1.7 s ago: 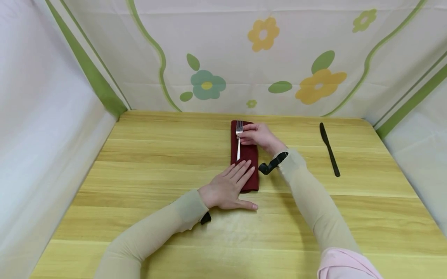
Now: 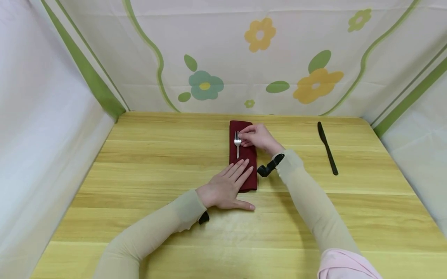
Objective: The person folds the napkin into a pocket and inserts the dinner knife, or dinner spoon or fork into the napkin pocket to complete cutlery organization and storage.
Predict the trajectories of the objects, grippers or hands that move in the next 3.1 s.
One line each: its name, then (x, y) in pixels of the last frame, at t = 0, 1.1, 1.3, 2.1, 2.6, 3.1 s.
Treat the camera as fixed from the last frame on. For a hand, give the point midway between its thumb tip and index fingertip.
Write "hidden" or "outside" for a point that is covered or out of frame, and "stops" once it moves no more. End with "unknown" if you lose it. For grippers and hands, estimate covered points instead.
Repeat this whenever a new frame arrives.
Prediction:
right hand: (239, 135) (240, 145) (238, 142) (246, 122) (248, 124) (261, 132)

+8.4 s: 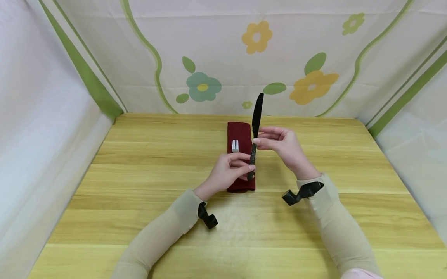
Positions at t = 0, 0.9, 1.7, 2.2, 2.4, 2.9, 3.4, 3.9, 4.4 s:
dark dinner knife: (256, 137) (264, 138) (260, 116) (253, 120) (251, 124) (247, 133) (246, 136) stops
left hand: (254, 165) (254, 169) (251, 186) (251, 188) stops
right hand: (257, 135) (268, 120) (266, 99) (257, 104) (254, 108) (248, 122) (247, 130) (247, 135) (246, 140)

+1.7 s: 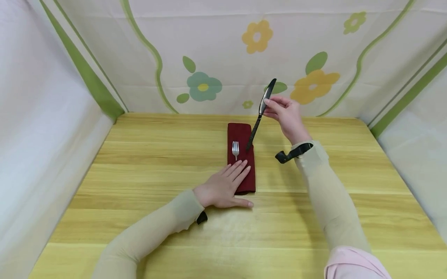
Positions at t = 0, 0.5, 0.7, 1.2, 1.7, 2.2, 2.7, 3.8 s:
dark dinner knife: (261, 115) (254, 120) (252, 124) (248, 133) (247, 136) (247, 137) (246, 139) (248, 141)
right hand: (266, 99) (257, 104) (255, 108) (248, 121) (247, 129) (247, 135) (247, 139) (252, 135)

